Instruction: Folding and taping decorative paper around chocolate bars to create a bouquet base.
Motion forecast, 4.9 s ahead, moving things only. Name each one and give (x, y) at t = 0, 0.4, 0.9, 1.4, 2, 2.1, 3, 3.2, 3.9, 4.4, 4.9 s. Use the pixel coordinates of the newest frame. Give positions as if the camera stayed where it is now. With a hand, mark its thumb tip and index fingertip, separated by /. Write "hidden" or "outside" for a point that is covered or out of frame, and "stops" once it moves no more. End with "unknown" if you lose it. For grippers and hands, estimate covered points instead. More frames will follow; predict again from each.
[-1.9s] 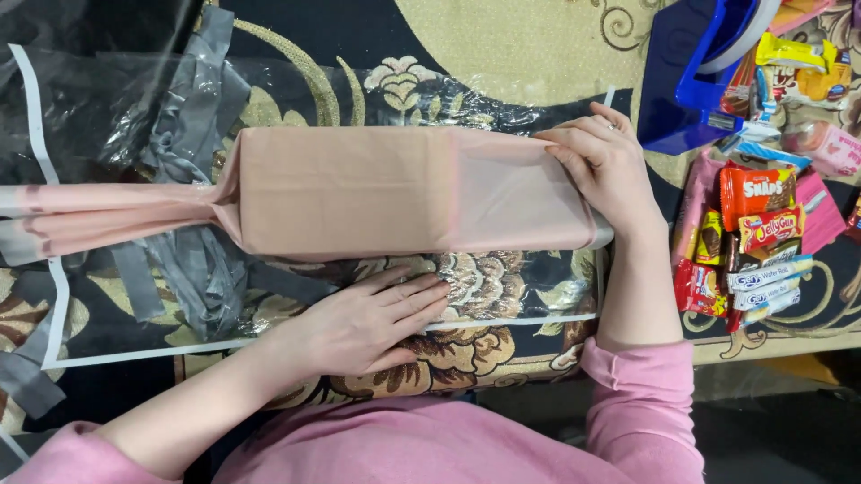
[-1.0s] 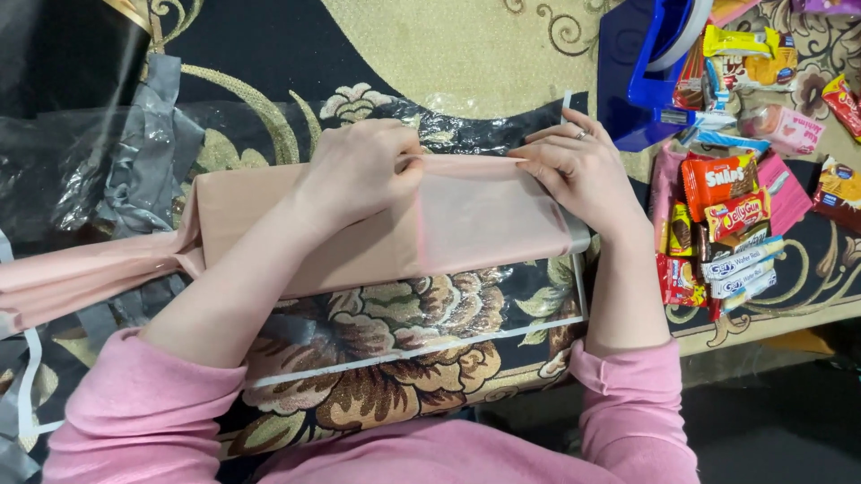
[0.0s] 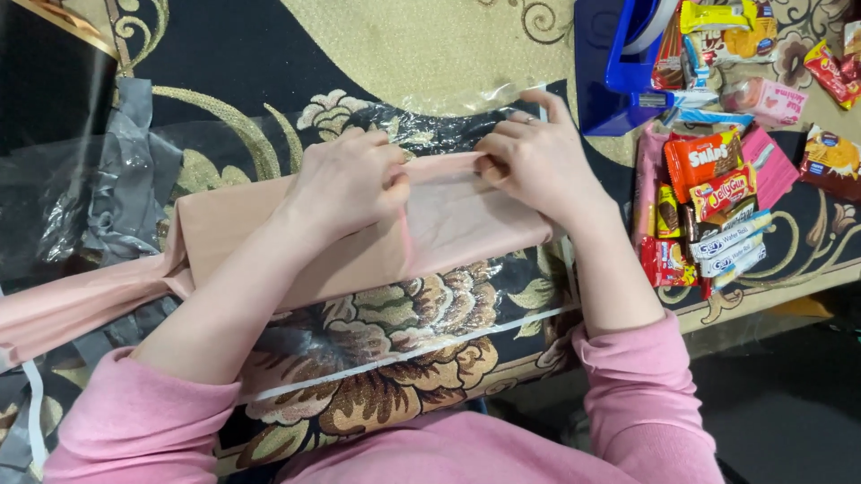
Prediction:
left hand: (400, 178)/(392, 178) (402, 173)/(391, 184) (408, 177)/(394, 176) (421, 203)/(416, 167) (408, 229)/(393, 206) (409, 226)/(391, 209) (417, 222)/(400, 214) (413, 205)/(395, 214) (421, 223)/(406, 208) (414, 215)/(401, 209) (409, 210)/(396, 215)
right hand: (484, 158)/(490, 158) (482, 225)/(475, 198) (457, 256)/(467, 241) (538, 202)/(546, 171) (551, 196)/(548, 185) (552, 190)/(547, 184) (557, 191)/(552, 188) (557, 190)/(552, 187) (468, 208)/(480, 204) (484, 205)/(498, 203) (468, 269)/(482, 242)

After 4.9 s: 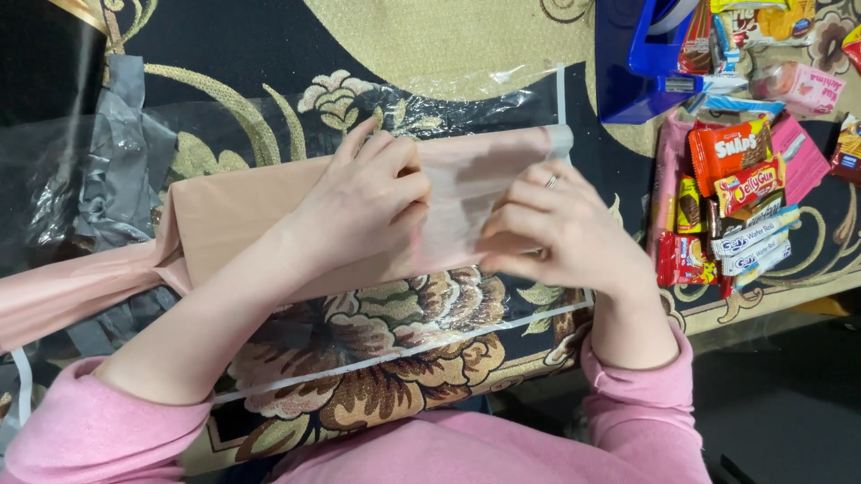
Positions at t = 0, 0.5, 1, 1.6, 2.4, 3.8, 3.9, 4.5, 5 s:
left hand: (416, 198)/(403, 204) (396, 169)/(406, 148) (420, 170)/(402, 176) (420, 169)/(409, 174) (405, 222)/(402, 204) (411, 231)/(411, 195) (414, 223)/(403, 181) (407, 212)/(407, 159) (406, 212)/(406, 175)
right hand: (478, 262)/(493, 235) (455, 257)/(467, 243) (454, 243)/(464, 238) (458, 227)/(460, 217) (444, 242)/(444, 219) (432, 235)/(432, 221) (438, 238)/(430, 224) (437, 223)/(426, 151) (422, 216)/(429, 202)

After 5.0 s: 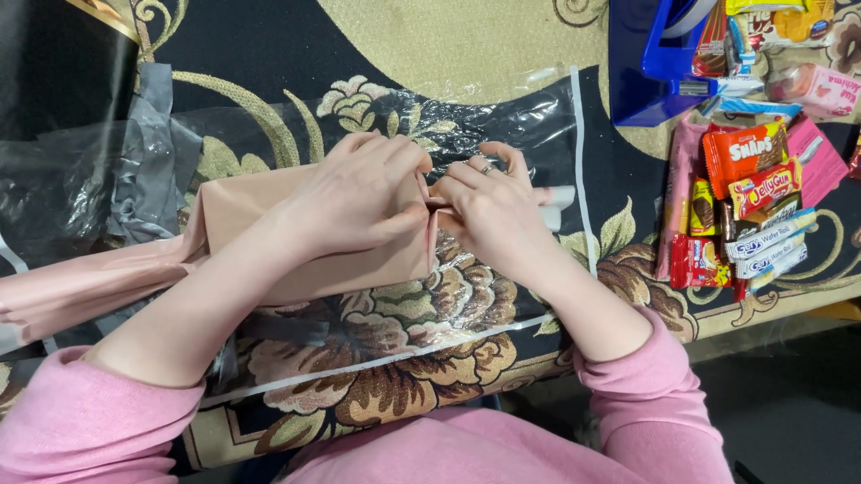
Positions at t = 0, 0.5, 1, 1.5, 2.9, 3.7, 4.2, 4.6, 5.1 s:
left hand: (420, 213)/(421, 177) (423, 218)/(421, 183) (434, 214)/(430, 193) (433, 204)/(434, 190) (438, 210)/(436, 192) (431, 225)/(424, 206) (407, 194)/(418, 174) (409, 193)/(413, 182) (408, 191)/(413, 184)
right hand: (435, 217)/(442, 203) (430, 200)/(446, 204) (432, 196)/(456, 199) (446, 207)/(471, 196) (505, 202)/(517, 178) (447, 216)/(443, 191) (424, 204)/(442, 204) (425, 197)/(448, 209) (417, 201)/(442, 203)

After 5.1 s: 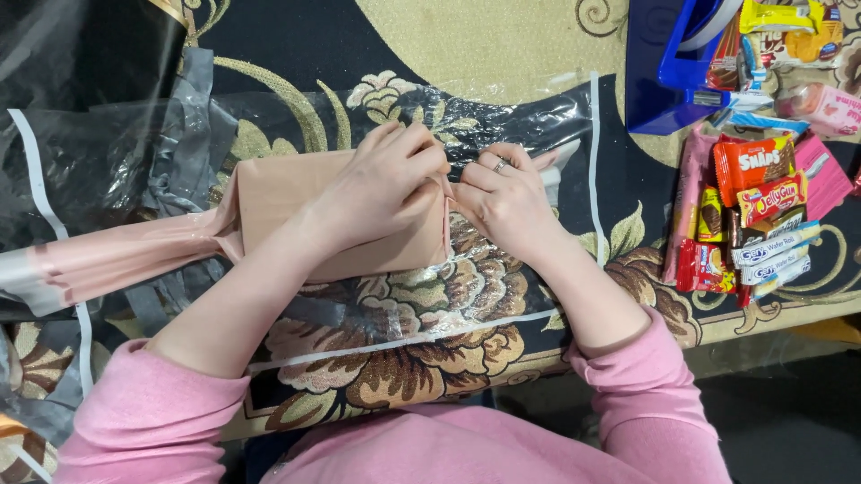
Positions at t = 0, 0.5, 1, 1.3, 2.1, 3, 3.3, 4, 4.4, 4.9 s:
piece of clear tape: hidden hidden hidden hidden hidden hidden hidden (735, 58) (719, 117) (689, 129)
left hand: (431, 183)/(436, 177) (436, 188)/(439, 186) (448, 214)/(442, 191) (455, 224)/(454, 187) (448, 224)/(445, 209) (460, 231)/(447, 211) stops
right hand: (439, 193)/(462, 198) (443, 192)/(458, 196) (445, 193)/(458, 197) (445, 193)/(470, 196) (483, 207)/(505, 171) (472, 217)/(474, 203) (733, 68)/(728, 61) (749, 53)/(745, 68) (694, 137)/(696, 132) (663, 141)/(663, 142)

